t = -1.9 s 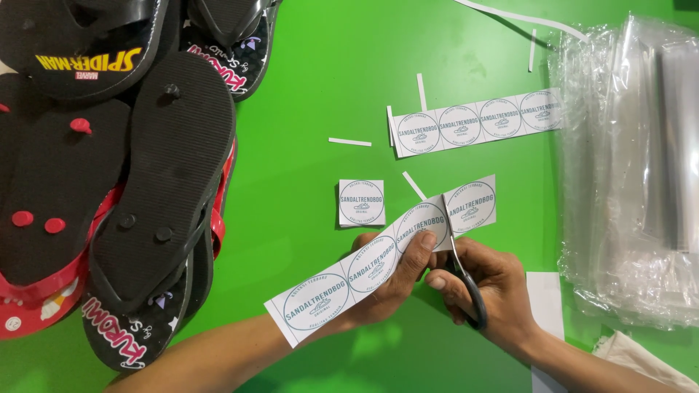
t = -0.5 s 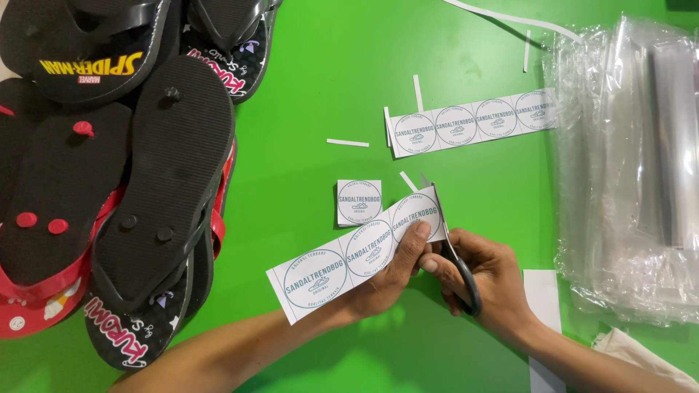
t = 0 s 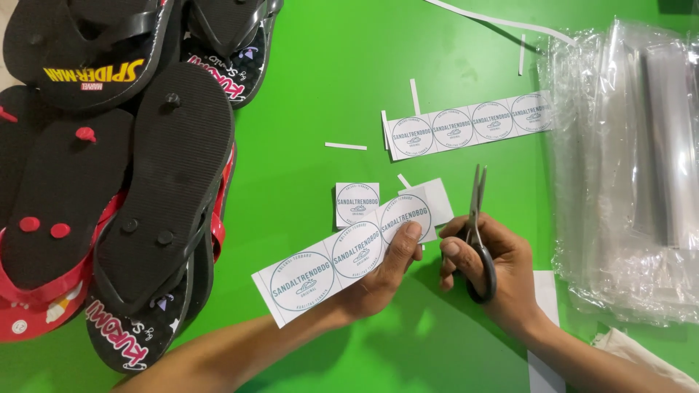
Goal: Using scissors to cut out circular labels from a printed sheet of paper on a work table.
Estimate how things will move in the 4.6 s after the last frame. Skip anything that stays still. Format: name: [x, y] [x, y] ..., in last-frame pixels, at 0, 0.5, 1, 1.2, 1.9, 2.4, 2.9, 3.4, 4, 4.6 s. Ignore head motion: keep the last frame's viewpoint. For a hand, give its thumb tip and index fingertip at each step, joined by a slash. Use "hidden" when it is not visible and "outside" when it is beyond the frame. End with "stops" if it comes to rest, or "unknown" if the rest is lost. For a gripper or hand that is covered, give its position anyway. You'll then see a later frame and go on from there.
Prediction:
black-handled scissors: [476, 240] [451, 208] [439, 194] [436, 197] [465, 198] [461, 180] [386, 214] [382, 214] [480, 189] [502, 221]
strip of printed labels: [345, 258] [322, 237] [294, 226] [293, 217] [344, 250] [342, 255] [270, 206] [266, 181] [335, 245] [344, 202]
square printed label: [431, 201] [431, 201] [419, 200] [423, 202] [436, 193] [425, 188] [356, 204] [345, 213] [344, 203] [344, 203]
left hand: [411, 228]/[414, 257] [377, 197]/[396, 205] [341, 172]/[357, 165] [337, 168]/[359, 168] [405, 211]/[422, 196] [389, 200]/[399, 190] [315, 155]/[343, 164] [309, 143]/[347, 158] [403, 207]/[404, 234] [369, 197]/[373, 228]
right hand: [445, 246]/[443, 242] [443, 232]/[431, 183] [447, 205]/[423, 178] [447, 207]/[428, 179] [432, 210]/[446, 178] [451, 189]/[454, 154] [387, 208]/[380, 197] [379, 211]/[364, 197] [428, 206]/[448, 167] [471, 232]/[460, 216]

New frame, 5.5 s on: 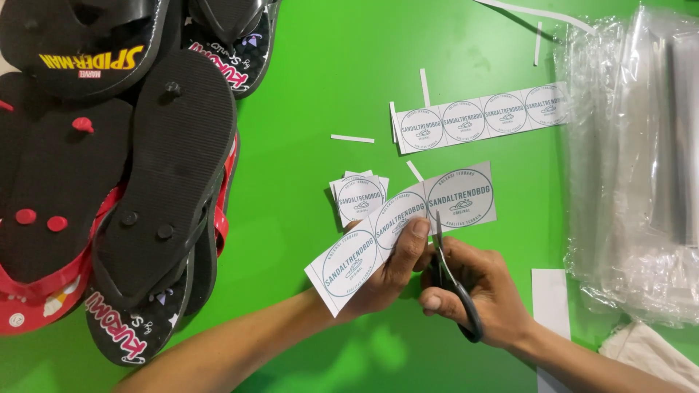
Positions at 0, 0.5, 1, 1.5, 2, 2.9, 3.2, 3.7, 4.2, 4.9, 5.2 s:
left hand: [418, 245]/[422, 220] [428, 232]/[425, 243] [430, 234]/[429, 244] [429, 233]/[426, 248] [429, 231]/[429, 247] [429, 234]/[431, 243] [429, 232]/[435, 232] [423, 229]/[446, 222] [422, 228]/[430, 243] [428, 235]/[428, 256] [428, 237]/[434, 252]
right hand: [423, 301]/[425, 281] [424, 301]/[425, 287] [424, 301]/[424, 284] [425, 298]/[431, 286] [424, 295]/[430, 284] [421, 292]/[441, 292] [421, 291]/[437, 292] [420, 288]/[435, 289] [427, 290]/[435, 287] stops

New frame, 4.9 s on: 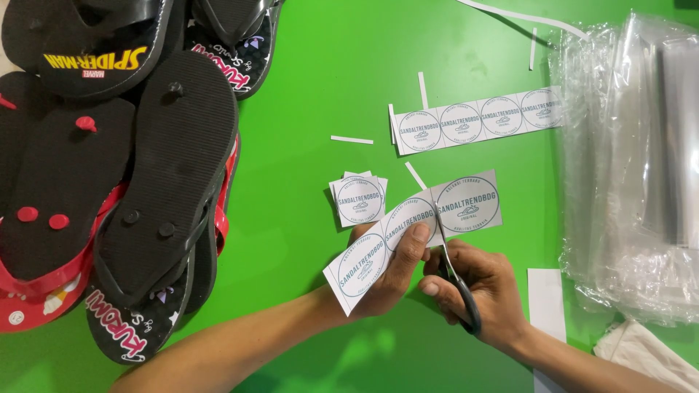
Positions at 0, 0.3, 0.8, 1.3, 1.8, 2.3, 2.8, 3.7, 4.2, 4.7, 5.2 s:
right hand: [426, 285]/[434, 287] [425, 283]/[434, 286] [428, 284]/[430, 277] [426, 282]/[432, 277] [427, 283]/[431, 276] [429, 281]/[433, 275] [428, 280]/[434, 278] [429, 278]/[435, 278] [428, 276]/[432, 275] [428, 275]/[433, 274] [427, 270]/[431, 272]

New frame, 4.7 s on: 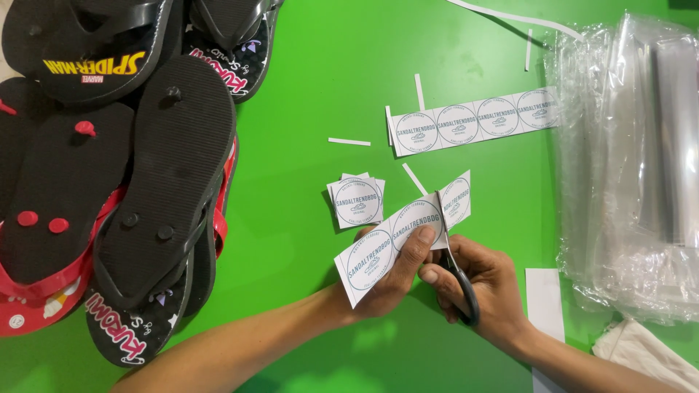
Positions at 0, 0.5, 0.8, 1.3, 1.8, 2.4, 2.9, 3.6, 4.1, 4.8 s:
black-handled scissors: [453, 264] [452, 261] [451, 260] [451, 259] [451, 258] [483, 239] [509, 226] [443, 274] stops
strip of printed labels: [394, 245] [392, 240] [391, 239] [392, 239] [392, 238] [400, 237] [424, 213] [421, 203] [430, 211] [432, 211]
square printed label: [455, 201] [453, 199] [448, 196] [444, 195] [409, 184] stops
left hand: [431, 233]/[430, 251] [430, 227]/[420, 254] [429, 224]/[423, 250] [428, 224]/[422, 251] [430, 224]/[429, 253] [445, 235]/[463, 254] [408, 225]/[404, 253] [409, 220]/[417, 229] [416, 225]/[409, 247] [417, 226]/[416, 248]
right hand: [425, 276]/[430, 274] [424, 270]/[429, 273] [423, 268]/[430, 273] [424, 268]/[428, 273] [423, 268]/[431, 273] [452, 245]/[452, 247] [476, 230]/[473, 232] [421, 300]/[422, 280] stops

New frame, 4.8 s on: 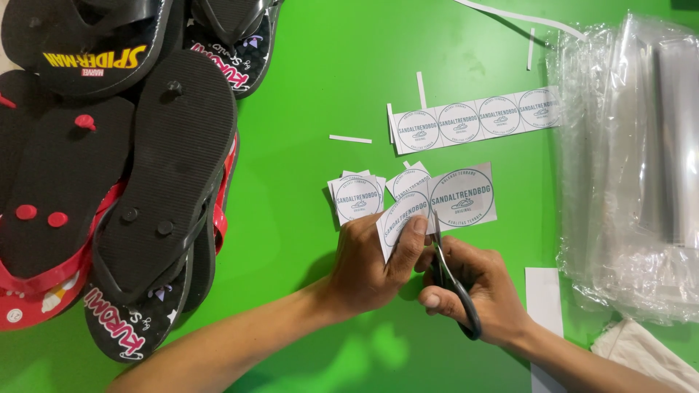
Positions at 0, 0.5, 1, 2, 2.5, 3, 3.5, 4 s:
left hand: [418, 223]/[416, 246] [420, 224]/[417, 249] [418, 225]/[416, 246] [417, 222]/[423, 241] [418, 223]/[427, 227] [415, 204]/[408, 220] [421, 210]/[417, 218] [422, 211]/[418, 215]
right hand: [424, 298]/[426, 280] [423, 299]/[426, 279] [425, 297]/[424, 280] [423, 288]/[429, 284] [422, 285]/[432, 290] [425, 283]/[434, 285] stops

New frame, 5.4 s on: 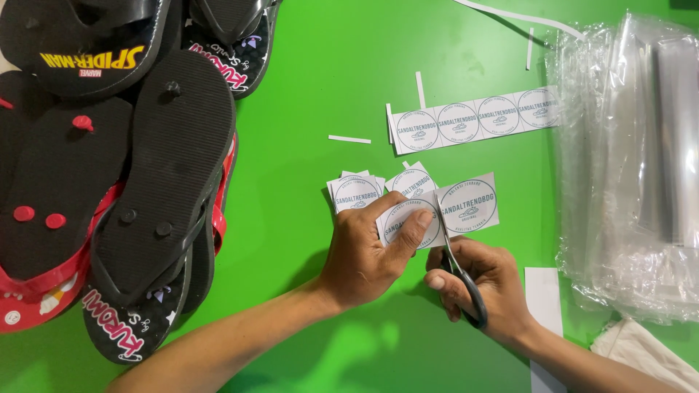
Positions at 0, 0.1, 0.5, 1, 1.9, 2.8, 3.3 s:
black-handled scissors: [455, 267] [455, 268] [455, 267] [454, 266] [456, 266] [451, 259] [449, 254]
left hand: [425, 217]/[422, 226] [425, 217]/[422, 226] [427, 216]/[423, 225] [419, 214]/[417, 231] [422, 216]/[419, 231] [419, 213]/[418, 217] [418, 206]/[406, 232]
right hand: [429, 280]/[436, 282] [429, 279]/[437, 283] [427, 277]/[439, 285] [428, 281]/[434, 279] [429, 279]/[438, 282] [427, 270]/[435, 277] [423, 261]/[432, 271]

